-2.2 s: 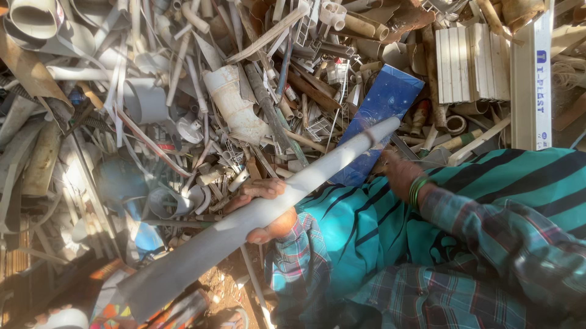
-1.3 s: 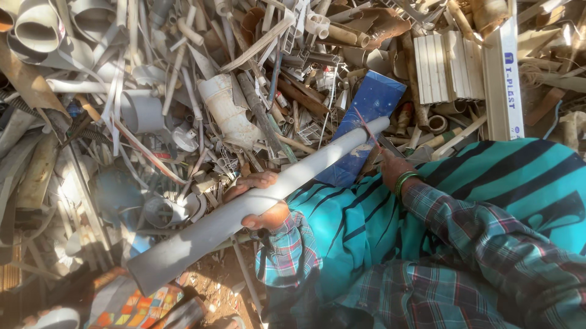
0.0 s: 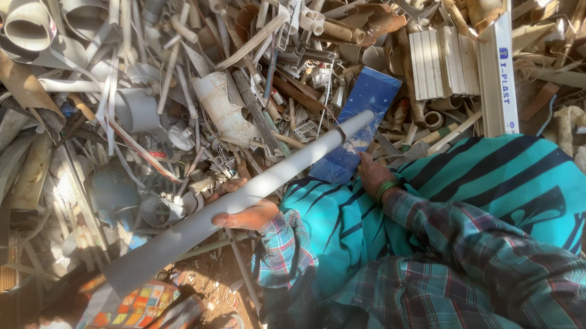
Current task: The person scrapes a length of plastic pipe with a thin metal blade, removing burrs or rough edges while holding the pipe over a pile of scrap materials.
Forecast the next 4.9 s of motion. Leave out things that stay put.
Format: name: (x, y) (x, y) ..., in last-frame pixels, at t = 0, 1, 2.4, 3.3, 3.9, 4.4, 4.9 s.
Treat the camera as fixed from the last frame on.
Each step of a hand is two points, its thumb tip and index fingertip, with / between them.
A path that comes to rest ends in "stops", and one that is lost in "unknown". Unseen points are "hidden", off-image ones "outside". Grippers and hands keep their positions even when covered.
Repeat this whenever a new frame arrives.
long grey plastic pipe: (261, 186) (254, 185) (349, 36) (234, 205) (245, 182) stops
thin red metal blade: (344, 138) (351, 137) hidden (320, 133) (326, 138) (369, 125) (320, 141)
left hand: (213, 222)/(218, 191) (223, 195)/(207, 195) (279, 157)/(269, 127) (181, 255)/(167, 237) (182, 215)/(178, 210) (177, 214)/(171, 209) (179, 211)/(175, 198)
right hand: (358, 169)/(359, 154) (359, 164)/(360, 154) (333, 83)/(346, 19) (350, 164)/(352, 155) (360, 167)/(360, 159) (372, 154)/(375, 150) (351, 174)/(351, 161)

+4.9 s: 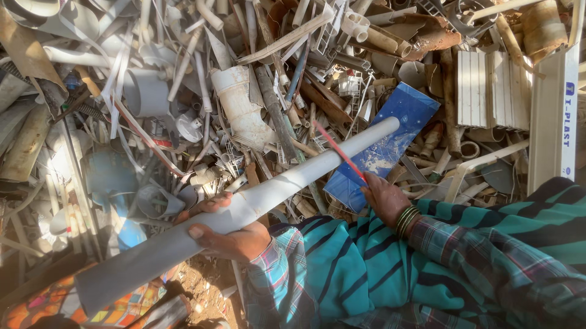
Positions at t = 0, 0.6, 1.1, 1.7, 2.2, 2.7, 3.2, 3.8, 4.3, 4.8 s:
long grey plastic pipe: (260, 198) (262, 197) (268, 195) (269, 196) (271, 196) (281, 199) (285, 201) (264, 184) stops
thin red metal blade: (340, 152) (369, 142) (344, 145) (339, 145) (364, 141) (386, 135) (359, 151) (348, 137) (359, 139) (378, 131)
left hand: (190, 227)/(186, 207) (201, 234)/(185, 207) (209, 234)/(199, 205) (214, 231)/(203, 200) (225, 240)/(212, 202) (250, 245)/(238, 207) (255, 250)/(245, 212) (208, 202)/(201, 186) (207, 195)/(193, 192) (206, 196)/(189, 193)
right hand: (368, 191)/(370, 177) (378, 174)/(381, 163) (368, 183)/(371, 170) (366, 185)/(369, 178) (378, 172)/(378, 159) (395, 160)/(395, 150) (379, 162)/(375, 153) (369, 170)/(372, 165) (372, 169)/(373, 161) (384, 162)/(385, 156)

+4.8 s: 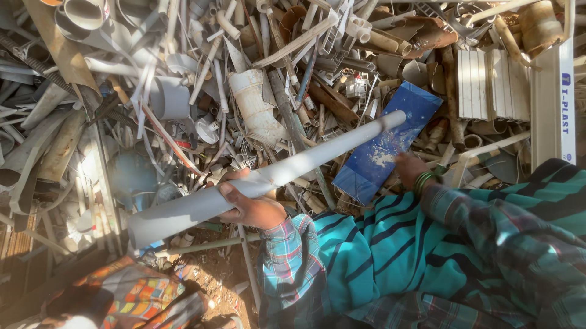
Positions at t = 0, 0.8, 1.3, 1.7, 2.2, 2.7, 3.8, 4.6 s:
thin red metal blade: (386, 132) (341, 144) (379, 134) (380, 138) (340, 142) (348, 134) (317, 153) (356, 134)
left hand: (223, 185)/(207, 184) (228, 189)/(213, 178) (223, 191)/(211, 183) (227, 192)/(213, 183) (229, 187)/(222, 175) (231, 195)/(221, 181) (222, 189)/(200, 183) (226, 183)/(201, 183)
right hand: (392, 161)/(394, 156) (376, 170)/(376, 160) (382, 161)/(383, 156) (389, 162)/(391, 157) (369, 172)/(371, 163) (376, 169)/(369, 154) (354, 181)/(355, 170) (374, 165)/(372, 158)

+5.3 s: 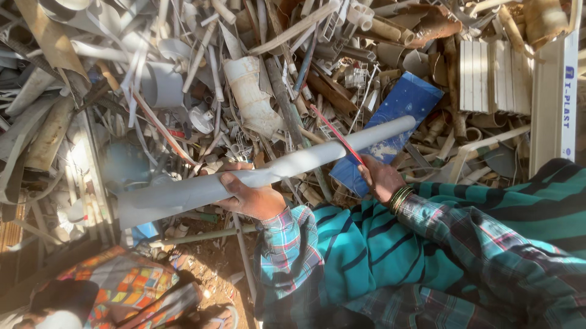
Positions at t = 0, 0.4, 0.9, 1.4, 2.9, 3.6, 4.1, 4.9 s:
long grey plastic pipe: (273, 172) (274, 175) (278, 183) (273, 161) (291, 155) (316, 173) (323, 170) (322, 164)
thin red metal blade: (338, 135) (349, 129) (395, 130) (393, 119) (376, 104) (359, 119) (350, 120) (371, 122)
left hand: (225, 176)/(203, 172) (226, 206)/(208, 180) (232, 220)/(215, 180) (283, 153)/(253, 145) (244, 168)/(230, 156) (301, 193)/(272, 168) (317, 183)/(293, 169) (300, 189)/(285, 167)
right hand: (370, 163)/(369, 161) (374, 163)/(375, 157) (405, 151)/(407, 155) (399, 148)/(393, 150) (395, 139)/(391, 126) (379, 161)/(375, 129) (374, 169)/(371, 130) (390, 156)/(387, 126)

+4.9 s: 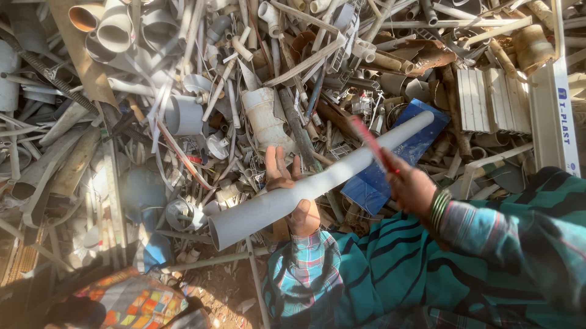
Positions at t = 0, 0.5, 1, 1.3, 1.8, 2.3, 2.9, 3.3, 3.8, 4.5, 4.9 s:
long grey plastic pipe: (327, 179) (326, 177) (321, 171) (322, 176) (317, 178) (317, 182) (319, 183) (322, 186) (321, 182) (311, 172) (310, 176)
thin red metal blade: (372, 143) (378, 139) (360, 146) (392, 145) (341, 156) (421, 141) (331, 167) (331, 171) (397, 137) (375, 137) (414, 139)
left hand: (307, 202)/(293, 182) (305, 197)/(288, 182) (294, 191)/(274, 172) (225, 215)/(198, 202) (215, 218)/(199, 200) (218, 234)/(207, 207) (221, 240)/(208, 208) (232, 249)/(219, 212) (223, 241)/(213, 208) (215, 208)/(189, 221) (215, 209)/(186, 221)
right hand: (391, 174)/(388, 146) (387, 178)/(386, 150) (385, 184)/(381, 152) (397, 170)/(398, 143) (391, 177)/(389, 151) (411, 158)/(412, 140) (376, 191)/(366, 164) (372, 190)/(363, 161) (406, 158)/(403, 140) (400, 164)/(401, 142) (415, 161)/(420, 142)

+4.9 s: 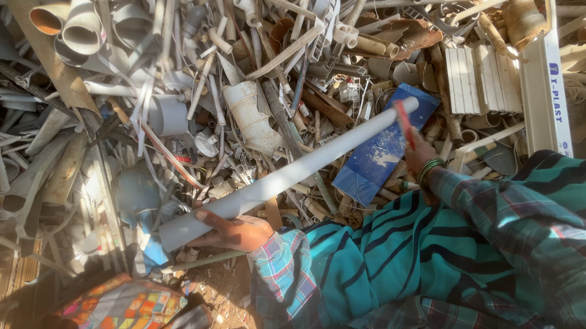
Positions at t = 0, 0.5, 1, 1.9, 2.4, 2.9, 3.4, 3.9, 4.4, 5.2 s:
long grey plastic pipe: (295, 172) (291, 169) (288, 168) (286, 170) (286, 173) (291, 177) (290, 168) (293, 170) (285, 168) (284, 168)
thin red metal blade: (405, 124) (379, 129) (336, 138) (392, 132) (318, 155) (344, 141) (405, 125) (373, 129) (336, 142) (366, 137)
left hand: (198, 213)/(173, 226) (213, 202)/(200, 214) (216, 196)/(196, 209) (213, 196)/(199, 203) (225, 196)/(193, 189) (232, 201)/(203, 187) (215, 195)/(199, 194) (232, 196)/(201, 190) (214, 200)/(195, 203) (226, 189)/(200, 205)
right hand: (407, 147)/(411, 127) (388, 151)/(386, 129) (371, 166)/(367, 141) (385, 158)/(388, 135) (356, 181)/(346, 153) (365, 171)/(357, 143) (397, 143)/(396, 139) (376, 155)/(379, 135) (364, 175)/(361, 148) (379, 164)/(382, 139)

